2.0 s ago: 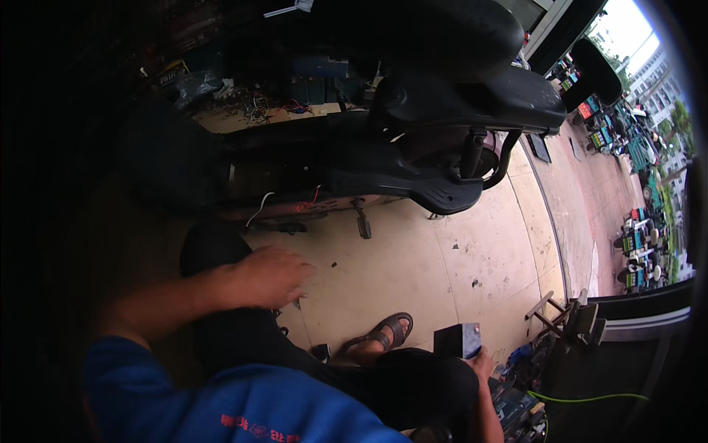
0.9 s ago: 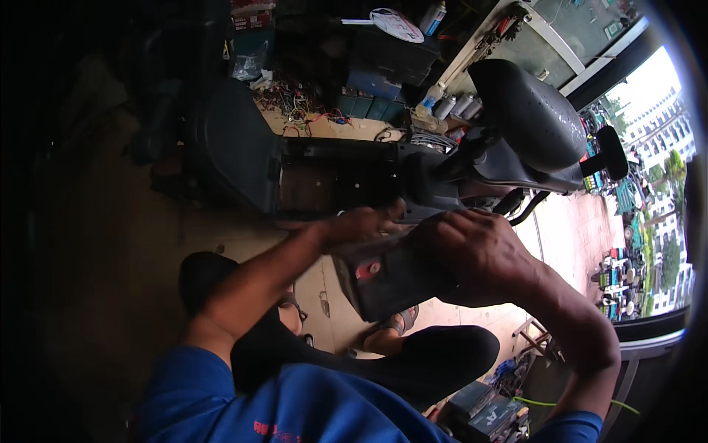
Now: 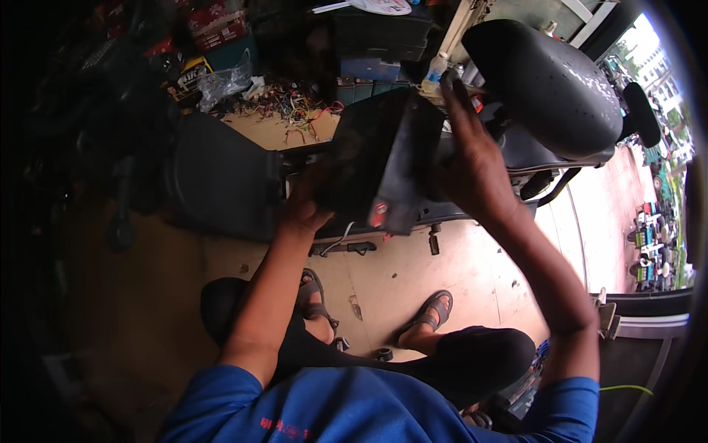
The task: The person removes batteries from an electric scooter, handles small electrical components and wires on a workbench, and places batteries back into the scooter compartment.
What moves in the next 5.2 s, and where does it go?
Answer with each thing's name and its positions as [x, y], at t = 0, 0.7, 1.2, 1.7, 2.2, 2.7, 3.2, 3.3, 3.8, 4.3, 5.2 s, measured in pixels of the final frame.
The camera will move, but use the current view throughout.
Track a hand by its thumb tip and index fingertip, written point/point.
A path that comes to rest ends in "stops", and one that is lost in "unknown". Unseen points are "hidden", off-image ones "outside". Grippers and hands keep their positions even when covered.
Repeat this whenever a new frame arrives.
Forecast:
black and teal lead-acid battery: [383, 158] [376, 180] [382, 176] [378, 178] [374, 182] [382, 180] [383, 183] [380, 184] [384, 180] [390, 172] [389, 178]
left hand: [322, 169]/[342, 156] [358, 180]/[366, 170] [367, 186]/[375, 187] [365, 180]/[376, 188] [378, 177]/[381, 183] [384, 177]/[387, 183] [389, 181]/[383, 190] [384, 182]/[371, 187] [401, 197]/[392, 195] [404, 204]/[397, 187] [380, 193]/[382, 198]
right hand: [437, 148]/[426, 104] [392, 168]/[399, 170] [381, 175]/[401, 173] [369, 180]/[393, 173] [458, 235]/[463, 214] [468, 242]/[476, 220] [441, 248]/[446, 226] [432, 251]/[437, 228] [421, 242]/[425, 232] [377, 176]/[399, 162] [373, 169]/[398, 161]

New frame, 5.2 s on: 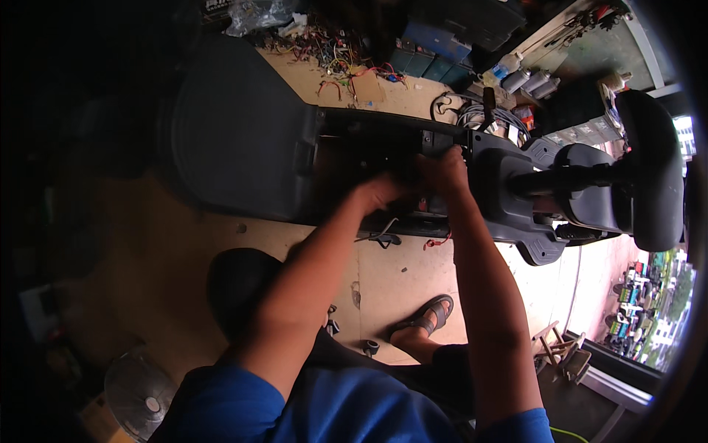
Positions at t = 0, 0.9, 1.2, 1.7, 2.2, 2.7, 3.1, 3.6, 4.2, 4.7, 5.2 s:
black and teal lead-acid battery: [431, 172] [425, 181] [423, 181] [406, 178] [384, 169] [375, 174] [373, 172] [368, 174] [391, 177] [397, 174] [423, 179]
left hand: [420, 188]/[418, 191] [401, 180]/[409, 189] [401, 167]/[405, 184] [385, 145]/[383, 160] [388, 164]/[376, 161] [374, 165]/[351, 163] [375, 162]/[352, 163] [368, 165]/[345, 161] [415, 171]/[373, 146] [421, 170]/[387, 144] [444, 175]/[409, 157]
right hand: [417, 157]/[445, 154] [414, 163]/[438, 150] [414, 159]/[438, 150] [410, 156]/[426, 149] [391, 189]/[384, 180] [414, 191]/[412, 189] [392, 201]/[393, 199] [411, 177]/[413, 181] [475, 316]/[477, 310] [480, 325]/[481, 315] [481, 328]/[485, 314]

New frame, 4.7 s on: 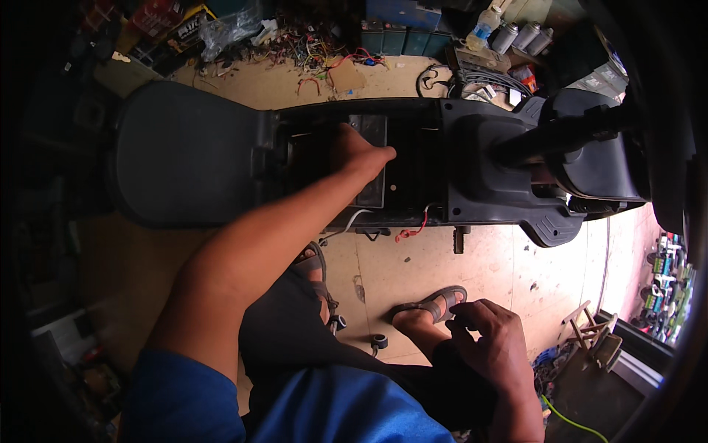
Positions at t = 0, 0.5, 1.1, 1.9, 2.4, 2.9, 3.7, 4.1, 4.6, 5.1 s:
black and teal lead-acid battery: [366, 162] [395, 163] [393, 159] [382, 141] [372, 143] hidden hidden hidden hidden hidden
black and teal lead-acid battery: hidden hidden hidden [523, 406] [523, 406] [523, 406] [518, 406] [516, 408] [523, 395] [508, 397]
left hand: [390, 153]/[352, 133] [417, 154]/[378, 142] [403, 149]/[395, 156] [398, 135]/[374, 140] [379, 122]/[357, 116] [421, 111]/[412, 87] [431, 274]/[449, 253] [442, 297]/[462, 282] [446, 314]/[463, 301] [441, 329]/[449, 312]
right hand: [459, 325]/[459, 314] [459, 329]/[461, 313] [463, 319]/[463, 303] [500, 322]/[500, 315] [596, 339]/[608, 336] [402, 380]/[405, 377] [524, 409]/[529, 417] [521, 410]/[533, 415] [516, 409]/[535, 402] [503, 409]/[520, 400]

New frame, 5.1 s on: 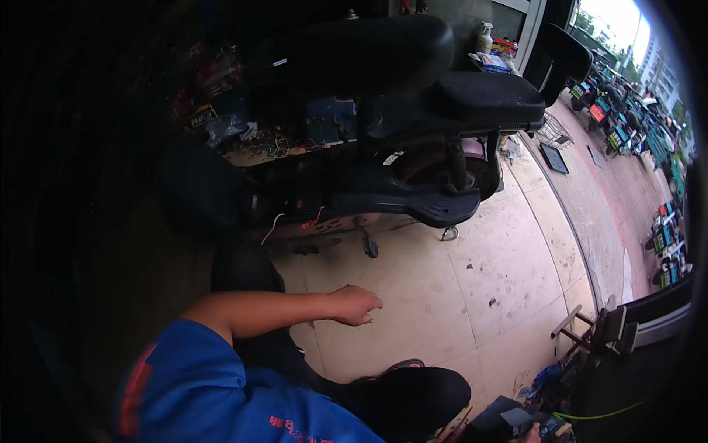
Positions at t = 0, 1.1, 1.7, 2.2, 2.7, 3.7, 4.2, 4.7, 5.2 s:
black and teal lead-acid battery: [504, 424] [284, 210] [264, 188] [276, 175] [281, 191] [267, 197] [273, 203] [272, 204] [265, 205]
left hand: [368, 322]/[377, 308] [272, 210]/[274, 196] [247, 177]/[272, 167] [248, 160]/[269, 164] [267, 180]/[277, 189] [248, 147]/[256, 161] [213, 154]/[223, 158] [185, 193]/[186, 197] [188, 195]/[187, 197]
right hand: [499, 437]/[521, 424] [271, 236]/[275, 183] [251, 164]/[243, 154] [278, 153]/[279, 161] [269, 177]/[282, 182] [256, 203]/[284, 196] [256, 201]/[273, 201] [257, 201]/[274, 201] [249, 202]/[269, 204]

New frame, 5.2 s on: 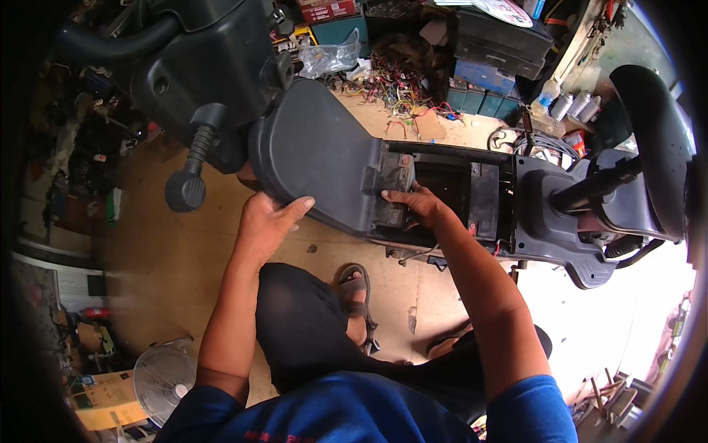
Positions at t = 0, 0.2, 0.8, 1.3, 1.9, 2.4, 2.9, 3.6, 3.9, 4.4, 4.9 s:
black and teal lead-acid battery: [395, 190] [396, 191] [394, 190] [395, 191] [399, 189] [399, 189] [398, 190] [404, 188] [425, 192] [422, 194] [441, 196]
left hand: [311, 200]/[301, 192] [311, 198]/[302, 190] [316, 218]/[303, 226] [388, 235]/[389, 214] [392, 228]/[395, 200] [399, 226]/[401, 202] [399, 226]/[401, 203] [402, 226]/[410, 201] [429, 224]/[440, 203] [406, 211]/[407, 203] [424, 208]/[426, 207]
right hand: [386, 194]/[400, 189] [387, 195]/[402, 189] [389, 194]/[403, 186] [391, 172]/[413, 159] [393, 170]/[407, 183] [404, 162]/[418, 168] [386, 165]/[412, 163] [406, 155]/[421, 163] [404, 168]/[440, 166] [404, 175]/[437, 170] [422, 179]/[454, 171]

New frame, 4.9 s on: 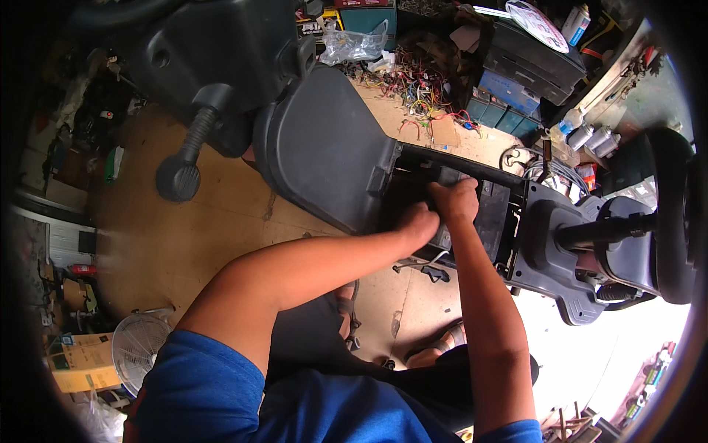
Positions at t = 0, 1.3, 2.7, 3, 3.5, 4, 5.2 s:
black and teal lead-acid battery: [446, 207] [438, 208] [435, 206] [439, 205] [442, 207] [416, 199] [409, 195]
left hand: [427, 217]/[428, 215] [415, 191]/[411, 189] [413, 185]/[417, 196] [440, 143]/[425, 150] [452, 168]/[448, 175] [434, 156]/[427, 171] [400, 171]/[392, 169]
right hand: [430, 186]/[463, 184] [431, 184]/[465, 176] [425, 182]/[463, 173] [420, 191]/[469, 183] [419, 195]/[459, 197] [399, 191]/[432, 192] [393, 185]/[429, 187]

